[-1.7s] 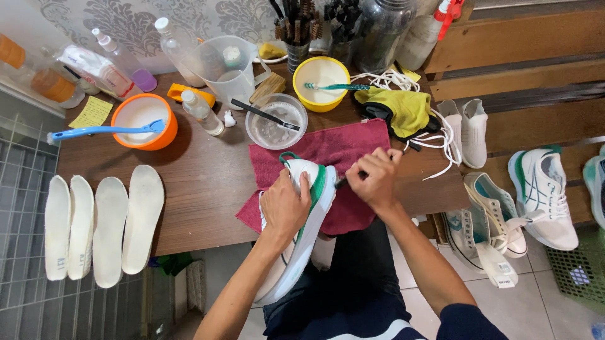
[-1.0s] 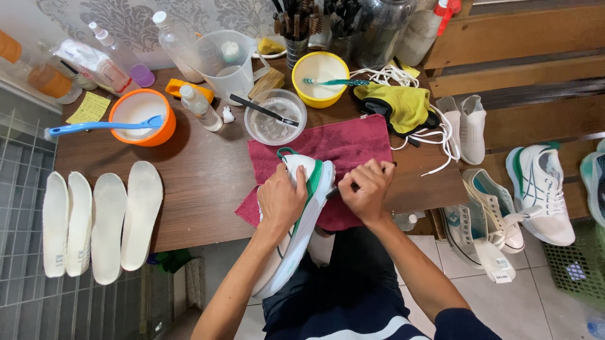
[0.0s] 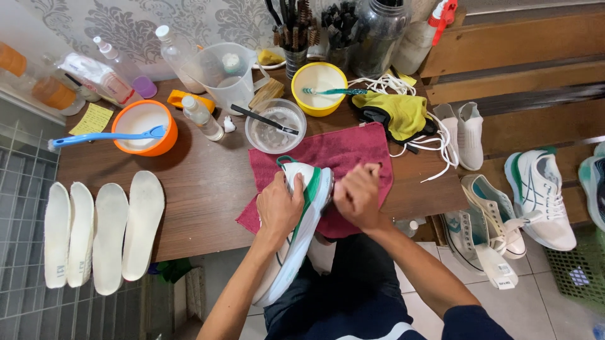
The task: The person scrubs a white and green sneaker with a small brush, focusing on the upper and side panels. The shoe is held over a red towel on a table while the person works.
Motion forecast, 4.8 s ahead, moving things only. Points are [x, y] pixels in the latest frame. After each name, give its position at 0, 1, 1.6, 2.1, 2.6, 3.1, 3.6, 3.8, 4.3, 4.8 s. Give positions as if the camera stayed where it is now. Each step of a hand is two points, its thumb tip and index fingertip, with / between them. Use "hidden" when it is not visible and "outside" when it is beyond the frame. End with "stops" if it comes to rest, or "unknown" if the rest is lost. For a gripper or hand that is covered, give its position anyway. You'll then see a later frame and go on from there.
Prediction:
white and green sneaker: [293, 235] [292, 233] [296, 226] [301, 228] [300, 226] [297, 226] [295, 227] [294, 221] [300, 219] [303, 214]
small black brush: [352, 187] [305, 119] [352, 187] [362, 173] [350, 185] [339, 207] [347, 185] [349, 186] [368, 170] [365, 174]
left hand: [298, 176]/[285, 179] [296, 177]/[289, 191] [298, 164]/[300, 182] [300, 164]/[300, 178] [300, 165]/[299, 176] [299, 165]/[298, 177] [304, 196]/[286, 179] [308, 299]/[275, 237] [305, 277]/[302, 269] [313, 275]/[308, 260]
right hand: [336, 183]/[346, 197] [300, 120]/[300, 117] [336, 180]/[346, 192] [344, 164]/[353, 179] [333, 176]/[342, 189] [317, 203]/[332, 214] [330, 178]/[340, 192] [331, 178]/[345, 195] [345, 158]/[353, 175] [343, 164]/[352, 182]

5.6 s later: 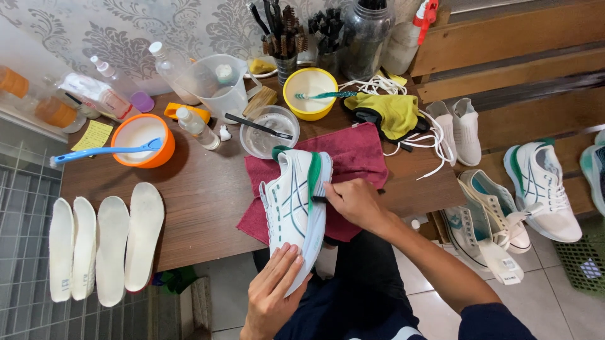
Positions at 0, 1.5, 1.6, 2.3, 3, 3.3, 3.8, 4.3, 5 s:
white and green sneaker: [296, 213] [294, 211] [294, 211] [295, 213] [294, 210] [295, 215] [293, 218] [294, 226] [305, 217]
small black brush: [346, 195] [349, 209] [350, 194] [352, 191] [338, 213] [311, 145] [292, 129] [304, 130] [352, 208]
left hand: [310, 273]/[303, 258] [309, 274]/[299, 260] [313, 275]/[302, 260] [313, 275]/[303, 260] [312, 273]/[304, 260] [310, 278]/[292, 261] [303, 280]/[274, 267] [311, 289]/[282, 275] [321, 281]/[307, 269]
right hand: [325, 186]/[343, 204] [330, 194]/[350, 215] [338, 183]/[351, 204] [331, 180]/[344, 201] [313, 216]/[337, 229] [298, 149]/[290, 143] [284, 132]/[282, 132] [289, 132]/[289, 130] [331, 206]/[352, 219]

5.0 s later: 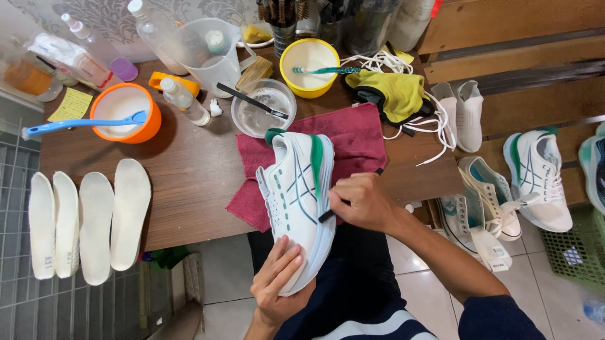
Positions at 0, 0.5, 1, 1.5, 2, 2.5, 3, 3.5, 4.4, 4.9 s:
white and green sneaker: [300, 203] [302, 205] [299, 206] [296, 206] [296, 209] [289, 209] [285, 208] [287, 211] [290, 210] [293, 210]
small black brush: [350, 195] [362, 184] [354, 199] [341, 206] [349, 172] [350, 175] [343, 193] [348, 215] [334, 209] [342, 184]
left hand: [313, 268]/[300, 257] [317, 268]/[306, 259] [316, 269]/[304, 261] [316, 271]/[302, 262] [312, 272]/[296, 262] [308, 271]/[289, 259] [306, 268]/[282, 256] [310, 266]/[288, 253] [316, 271]/[298, 259] [316, 273]/[294, 260]
right hand: [327, 192]/[348, 207] [338, 179]/[355, 196] [334, 200]/[343, 214] [318, 207]/[338, 216] [329, 165]/[344, 182] [334, 164]/[346, 182] [330, 183]/[347, 204] [330, 195]/[345, 217] [311, 212]/[334, 222] [322, 183]/[338, 200]

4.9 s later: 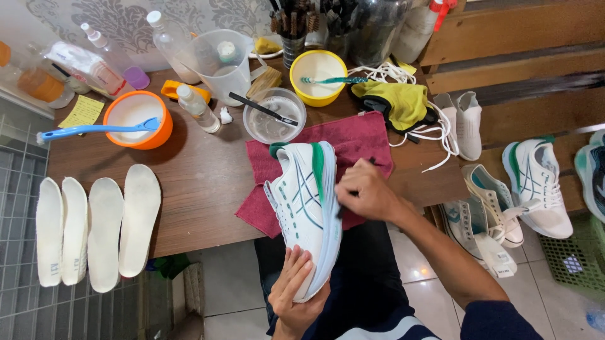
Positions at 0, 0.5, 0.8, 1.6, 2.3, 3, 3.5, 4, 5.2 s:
white and green sneaker: [306, 213] [301, 215] [297, 215] [303, 209] [321, 216] [326, 212] [337, 207] [342, 202] [338, 201]
small black brush: [354, 188] [327, 124] [300, 120] [354, 143] [382, 216] [389, 206] [397, 244] [411, 244] [429, 215]
left hand: [330, 276]/[309, 262] [328, 274]/[299, 261] [325, 274]/[291, 263] [331, 267]/[302, 257] [352, 277]/[338, 274] [355, 274]/[341, 263] [359, 258]/[360, 247] [376, 251]/[369, 238] [374, 247]/[367, 236]
right hand: [335, 187]/[350, 203] [313, 126]/[305, 116] [294, 120]/[289, 122] [344, 142]/[344, 154] [360, 218]/[372, 228] [368, 204]/[378, 217] [374, 240]/[388, 252] [386, 241]/[401, 253] [406, 206]/[415, 222]

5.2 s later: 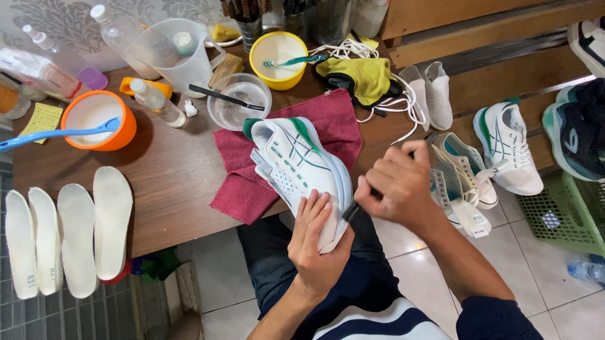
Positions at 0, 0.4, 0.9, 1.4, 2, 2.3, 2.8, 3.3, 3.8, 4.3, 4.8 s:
white and green sneaker: [302, 177] [303, 175] [300, 175] [291, 182] [281, 184] [278, 185] [273, 187] [276, 188] [271, 188] stops
small black brush: [388, 178] [376, 207] [373, 203] [358, 200] [348, 201] [343, 198] [342, 172] [335, 160] [323, 184] [327, 149] [330, 143]
left hand: [342, 218]/[332, 207] [343, 219]/[328, 206] [341, 218]/[324, 208] [331, 225]/[309, 217] [317, 233]/[292, 226] [310, 236]/[288, 229] [308, 236]/[282, 234] [312, 238]/[284, 234] [309, 240]/[276, 234] [306, 242]/[272, 236] [303, 243]/[272, 237]
right hand: [365, 172]/[376, 187] [349, 206]/[365, 217] [349, 199]/[364, 215] [336, 195]/[352, 210] [326, 197]/[343, 212] [321, 194]/[338, 207] [318, 168]/[331, 184] [312, 156]/[324, 172] [301, 180]/[324, 192] [308, 143]/[321, 162] [312, 140]/[323, 158]

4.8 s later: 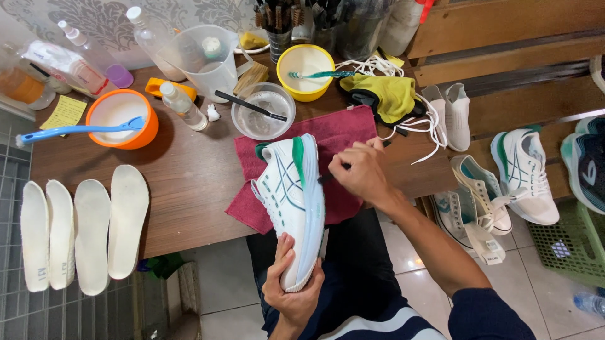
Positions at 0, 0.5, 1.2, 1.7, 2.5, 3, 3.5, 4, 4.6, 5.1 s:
white and green sneaker: [292, 203] [297, 205] [300, 202] [300, 199] [311, 193] [310, 198] [312, 196] [312, 204] [301, 213] [298, 214]
small black brush: [354, 161] [353, 201] [368, 212] [362, 226] [399, 216] [390, 195] [380, 219] [388, 177] [351, 170] [345, 139]
left hand: [321, 261]/[292, 253] [329, 259]/[305, 253] [327, 253]/[310, 244] [334, 251]/[312, 240] [346, 238]/[330, 225] [349, 243]/[329, 235] [347, 247]/[331, 236] [352, 255]/[331, 250] [330, 277]/[305, 270] [325, 285]/[299, 269]
right hand: [335, 157]/[345, 176] [330, 201]/[347, 216] [342, 209]/[357, 226] [338, 218]/[354, 236] [378, 204]/[389, 228] [369, 184]/[380, 206] [359, 222]/[371, 236] [363, 176]/[374, 191] [330, 171]/[342, 184] [329, 132]/[337, 150]

